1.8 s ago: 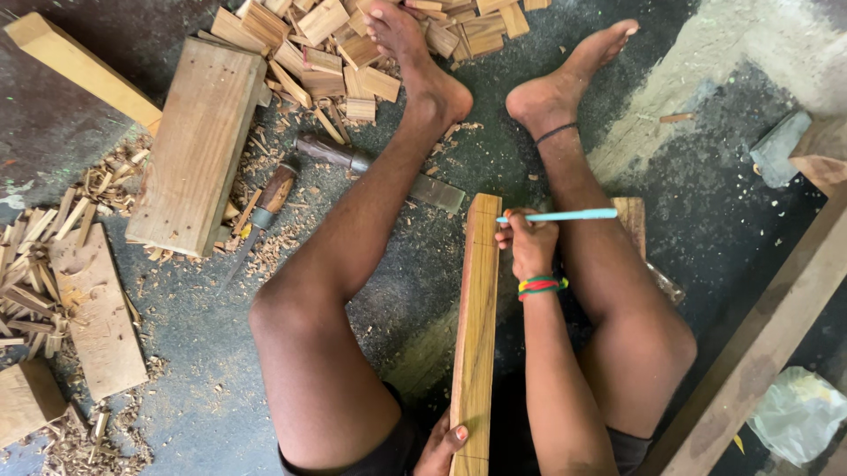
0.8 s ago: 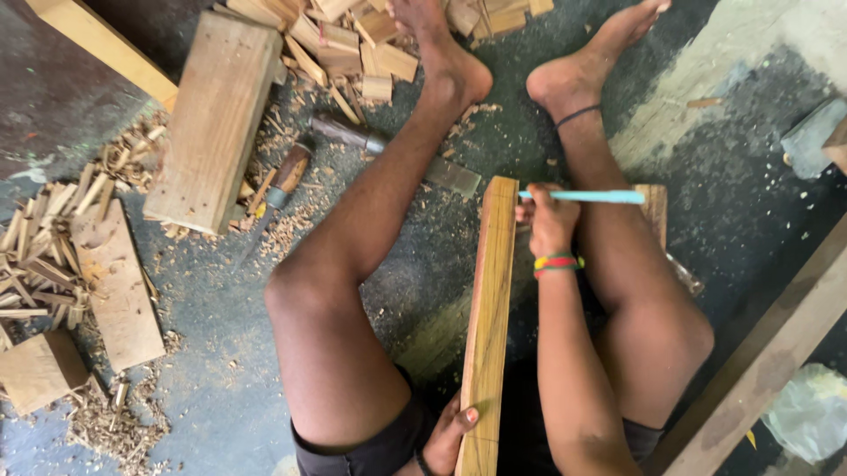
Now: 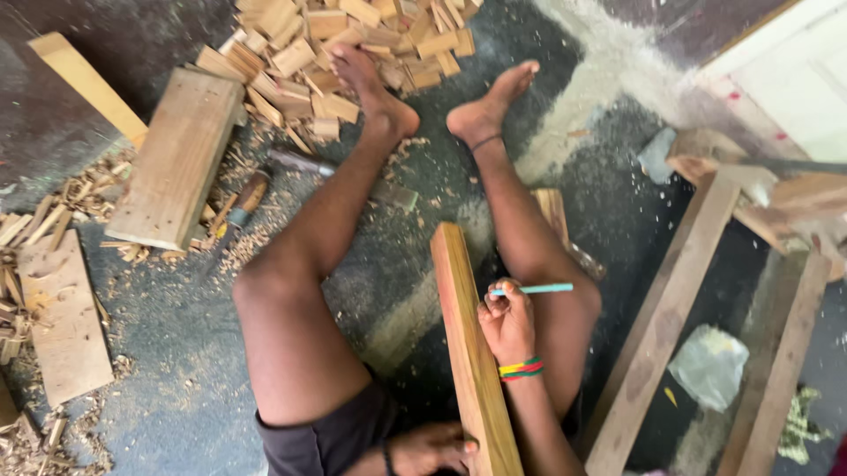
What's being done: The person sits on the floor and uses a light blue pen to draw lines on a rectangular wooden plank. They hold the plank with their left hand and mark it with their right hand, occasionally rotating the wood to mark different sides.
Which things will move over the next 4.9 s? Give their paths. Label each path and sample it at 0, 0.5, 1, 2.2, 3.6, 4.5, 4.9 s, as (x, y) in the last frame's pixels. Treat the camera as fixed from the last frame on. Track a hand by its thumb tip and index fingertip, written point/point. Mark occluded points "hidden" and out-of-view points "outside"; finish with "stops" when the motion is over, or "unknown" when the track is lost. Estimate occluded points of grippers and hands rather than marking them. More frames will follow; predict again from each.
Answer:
long wooden plank with pen lines: (474, 354) (486, 370) (487, 360) (505, 329) (535, 311) (529, 312) (527, 310)
light blue pen: (532, 290) (566, 324) (689, 379) (790, 419) (645, 269) (658, 318) (643, 305)
left hand: (454, 419)/(453, 403) (449, 346)/(497, 294) (474, 333)/(491, 309) (493, 340)/(480, 304) (527, 343)/(507, 307) (524, 336)/(501, 304) (523, 333)/(501, 302)
right hand: (504, 283)/(502, 289) (524, 312)/(518, 310) (640, 340)/(638, 336) (744, 357)/(733, 361) (645, 241)/(628, 241) (624, 279)/(622, 276) (607, 268)/(604, 265)

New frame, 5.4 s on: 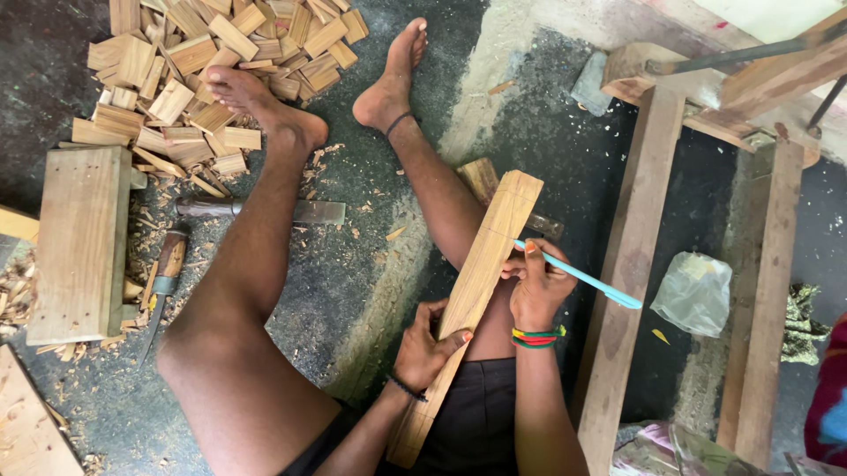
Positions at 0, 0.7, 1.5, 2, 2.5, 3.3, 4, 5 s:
long wooden plank with pen lines: (467, 307) (469, 304) (472, 306) (473, 306) (475, 304) (428, 296) (387, 315) (375, 261)
light blue pen: (577, 274) (592, 242) (608, 218) (604, 232) (591, 256) (627, 315) (497, 312) (489, 334)
left hand: (470, 334)/(446, 304) (473, 336)/(445, 307) (474, 338)/(448, 309) (476, 337)/(448, 309) (478, 339)/(450, 311) (426, 370)/(410, 348) (384, 353)/(406, 347) (378, 305)/(395, 305)
right hand: (531, 243)/(529, 240) (538, 221)/(537, 216) (552, 197)/(550, 195) (549, 212)/(545, 210) (537, 237)/(536, 237) (605, 293)/(597, 295) (465, 311)/(458, 312) (442, 346)/(440, 341)

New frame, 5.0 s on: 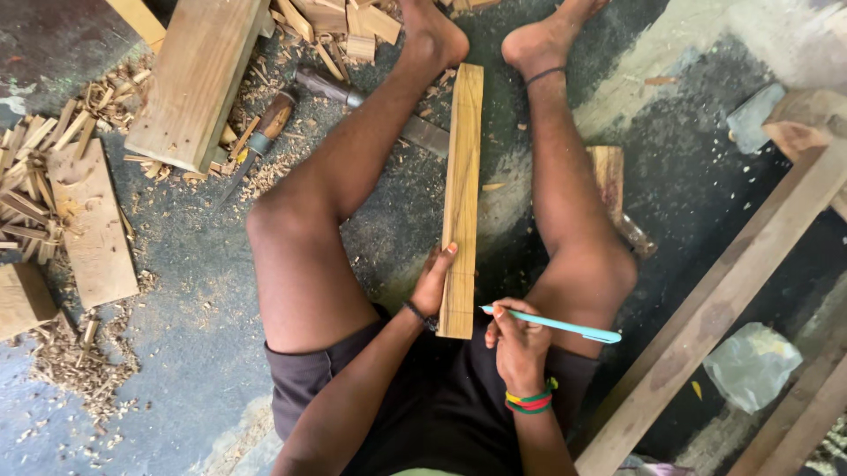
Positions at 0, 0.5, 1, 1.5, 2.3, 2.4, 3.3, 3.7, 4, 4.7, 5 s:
light blue pen: (551, 323) (540, 326) (538, 301) (539, 308) (538, 287) (538, 278) (541, 279) stops
right hand: (498, 313)/(496, 308) (488, 316)/(487, 312) (488, 293)/(486, 289) (489, 305)/(486, 302) (490, 282)/(487, 277) (489, 276)/(486, 271) (491, 282)/(490, 279) (491, 286)/(488, 285) (491, 293)/(488, 292) stops

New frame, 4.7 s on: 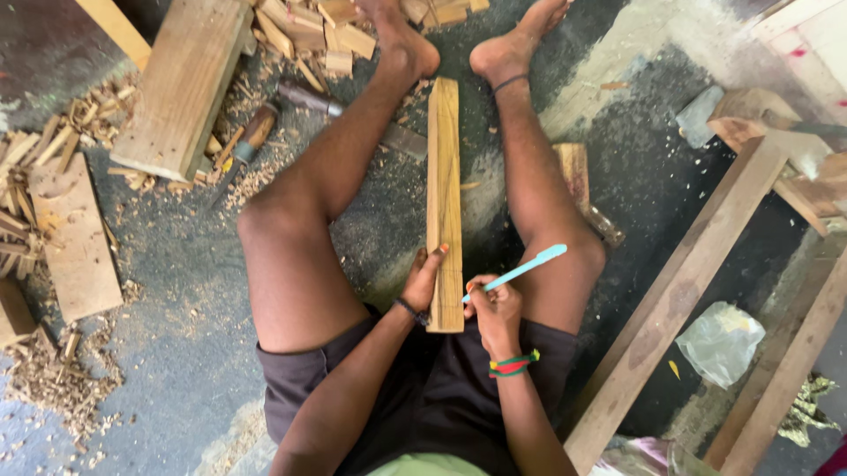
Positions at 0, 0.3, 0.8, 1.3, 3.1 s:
long wooden plank with pen lines: (445, 208) (441, 202) (427, 168) (156, 317) (281, 327)
light blue pen: (515, 274) (516, 273) (554, 287) (477, 286) hidden
left hand: (442, 246)/(444, 250) (438, 242)/(445, 247) (446, 249)/(447, 231) (274, 329)/(277, 268) (301, 286)/(295, 280)
right hand: (471, 287)/(469, 285) (472, 287)/(470, 285) (509, 275)/(498, 271) (407, 284)/(382, 275) unknown

